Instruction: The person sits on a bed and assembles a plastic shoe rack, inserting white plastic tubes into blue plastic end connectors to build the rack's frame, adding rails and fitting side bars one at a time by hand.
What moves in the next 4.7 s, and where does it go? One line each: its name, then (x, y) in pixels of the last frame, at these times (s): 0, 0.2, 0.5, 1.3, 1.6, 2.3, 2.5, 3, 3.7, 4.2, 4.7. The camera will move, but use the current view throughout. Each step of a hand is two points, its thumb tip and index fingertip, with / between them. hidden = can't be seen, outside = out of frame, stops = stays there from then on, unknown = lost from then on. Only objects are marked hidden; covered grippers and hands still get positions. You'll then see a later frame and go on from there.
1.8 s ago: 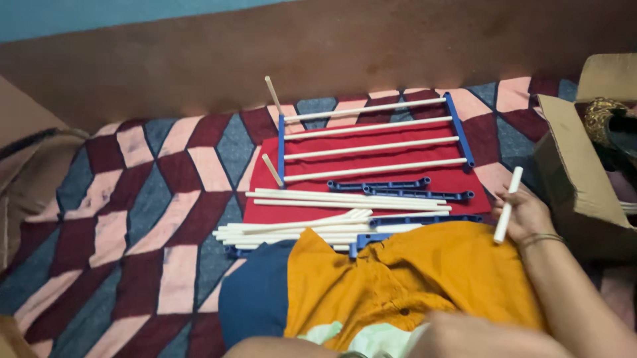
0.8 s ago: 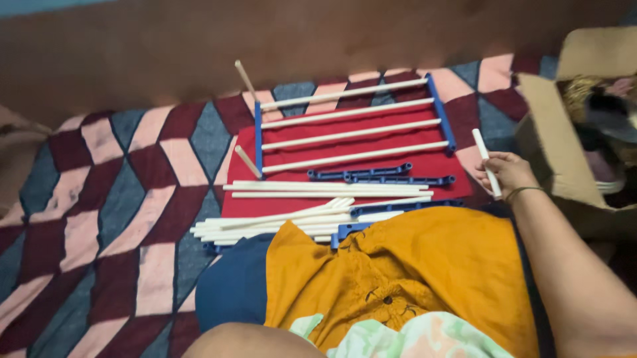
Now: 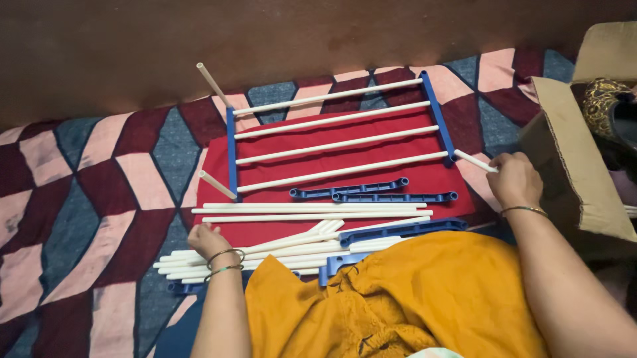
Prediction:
short white plastic tube: (480, 163) (480, 167) (476, 165) (472, 154) (464, 154) (465, 143) stops
short white plastic tube: hidden hidden hidden hidden hidden hidden hidden (327, 231) (345, 226) (384, 199) (354, 198)
left hand: (199, 221)/(205, 220) (212, 216)/(209, 213) (229, 211)/(209, 205) (232, 212)/(214, 205) (240, 210)/(223, 203) (232, 208)/(228, 204) (230, 207)/(232, 208) (219, 209)/(226, 213) (223, 204)/(226, 205) (269, 199)/(274, 199) (332, 223)/(332, 218)
right hand: (493, 172)/(491, 165) (492, 176)/(493, 168) (493, 171)/(490, 168) (481, 144)/(482, 144) (463, 130)/(462, 128) (354, 226)/(356, 226) (353, 224)/(353, 221) (353, 220)/(354, 218) (368, 217)/(366, 214) (415, 190)/(415, 179) (378, 182)/(377, 173)

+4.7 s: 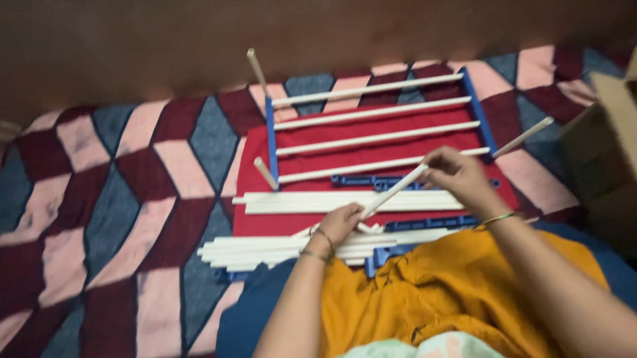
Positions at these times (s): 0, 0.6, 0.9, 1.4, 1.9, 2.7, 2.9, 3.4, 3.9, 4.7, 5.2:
short white plastic tube: (395, 190) (386, 185) (419, 125) (497, 58) (492, 56) (481, 55) (480, 56) (478, 47) stops
blue plastic end connector: (378, 180) (378, 180) (378, 180) (378, 180) (378, 180) (378, 180) (378, 180) (378, 180) (384, 184) (427, 171) (385, 229)
left hand: (365, 216)/(364, 211) (359, 217)/(361, 217) (348, 206)/(341, 195) (332, 219)/(318, 197) (325, 222)/(311, 198) (323, 224)/(311, 199) (323, 224)/(312, 200) (333, 211)/(322, 192) (333, 199)/(327, 190) (328, 190)/(331, 181) (369, 212)/(375, 204)
right hand: (423, 174)/(421, 166) (388, 196)/(381, 185) (417, 135)/(414, 133) (494, 61)/(498, 59) (491, 62)/(492, 61) (476, 63)/(480, 63) (477, 64)/(481, 64) (460, 106)/(475, 85) (434, 198)/(428, 178) (443, 218)/(431, 208) (396, 265)/(380, 264)

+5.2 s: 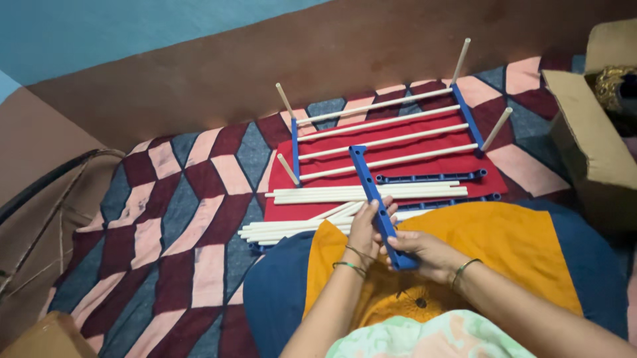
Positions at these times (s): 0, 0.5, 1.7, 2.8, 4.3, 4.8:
blue plastic end connector: (379, 206) (361, 245) (362, 259) (320, 255) (305, 273) (296, 271)
long white plastic tube: (366, 188) (366, 188) (382, 197) (405, 162) (418, 184) (448, 178)
left hand: (374, 202)/(381, 197) (324, 193)/(335, 192) (324, 206)/(338, 201) (294, 193)/(305, 191) (301, 210)/(302, 204) (295, 210)/(304, 208)
right hand: (392, 239)/(381, 240) (380, 277)/(370, 281) (354, 213)/(353, 208) (381, 171)/(364, 158) (393, 191)/(374, 189) (383, 199)/(380, 190)

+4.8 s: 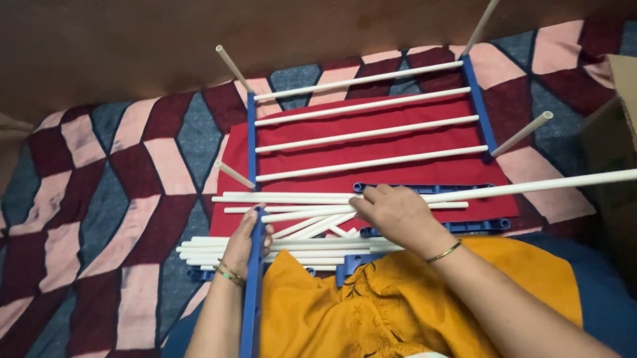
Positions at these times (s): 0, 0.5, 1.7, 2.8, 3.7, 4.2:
blue plastic end connector: (254, 288) (259, 305) (239, 309) (242, 290) (243, 285) (245, 293)
long white plastic tube: (448, 197) (418, 211) (424, 197) (401, 203) (397, 202) (403, 199)
left hand: (253, 213)/(266, 207) (259, 213)/(275, 211) (238, 214)/(255, 210) stops

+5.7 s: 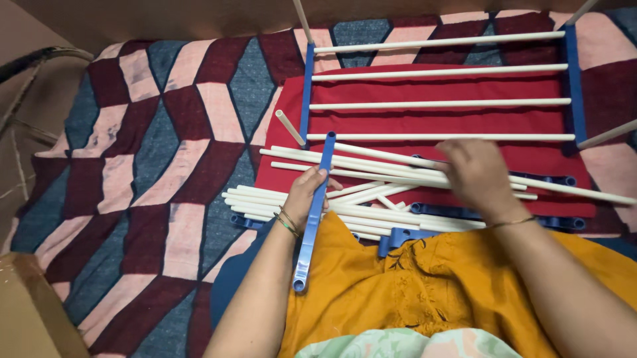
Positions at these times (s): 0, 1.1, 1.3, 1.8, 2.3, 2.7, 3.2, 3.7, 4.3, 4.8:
blue plastic end connector: (315, 212) (317, 201) (309, 196) (307, 199) (313, 199) (317, 201) (321, 203) (312, 206) (295, 210) (305, 207)
long white plastic tube: (483, 174) (484, 156) (506, 130) (523, 133) (524, 128) (524, 138) (517, 160) (517, 151) (515, 115) (500, 127)
long white plastic tube: (400, 167) (446, 194) (499, 216) (520, 267) (502, 267) (500, 262) (499, 242) (502, 219) (510, 197) (492, 185)
left hand: (324, 169)/(331, 175) (322, 160)/(332, 161) (313, 155)/(326, 155) (311, 160)/(328, 160) (318, 160)/(337, 161) (324, 161)/(341, 161) (330, 167)/(341, 167) (322, 167)/(334, 166) (293, 164)/(308, 160) (305, 164)/(317, 159)
right hand: (434, 171)/(440, 153) (400, 197)/(382, 176) (442, 216)/(413, 191) (518, 256)/(490, 227) (506, 250)/(466, 222) (514, 247)/(470, 218) (499, 231)/(470, 207) (481, 208)/(471, 197) (425, 189)/(429, 174) (430, 179)/(431, 173)

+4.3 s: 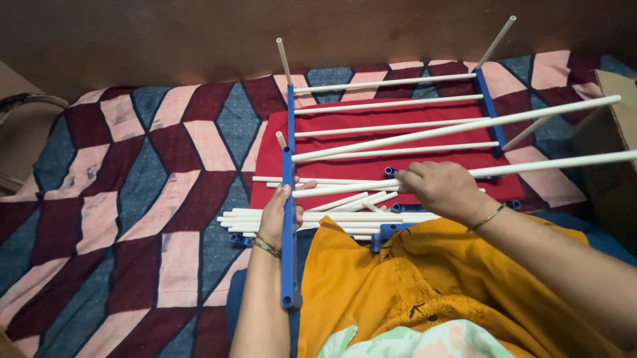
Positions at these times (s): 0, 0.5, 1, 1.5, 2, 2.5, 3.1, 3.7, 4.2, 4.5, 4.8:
blue plastic end connector: (289, 227) (297, 224) (278, 218) (281, 221) (291, 218) (298, 221) (294, 216) stops
long white plastic tube: (456, 128) (448, 139) (403, 146) (411, 141) (412, 152) (414, 150) (414, 148) (430, 121) (427, 132) (428, 133) (425, 139)
long white plastic tube: (468, 174) (455, 176) (415, 182) (430, 173) (426, 184) (420, 184) (429, 179) (436, 156) (433, 165) (434, 166) (431, 172)
long white plastic tube: (378, 189) (378, 189) (378, 189) (378, 189) (378, 189) (382, 195) (428, 200) (453, 231) (437, 232) (437, 228) (432, 224)
left hand: (285, 184)/(298, 181) (295, 183)/(305, 180) (279, 186)/(285, 176) (280, 185)/(285, 172) (288, 177)/(295, 174) stops
right hand: (402, 189)/(403, 178) (403, 185)/(402, 182) (385, 188)/(383, 183) (410, 182)/(401, 170) (400, 209)/(396, 205) (364, 198)/(360, 190) (409, 211)/(405, 206) (474, 242)/(459, 224) (462, 239)/(447, 223) (470, 233)/(450, 220) (469, 228)/(444, 213)

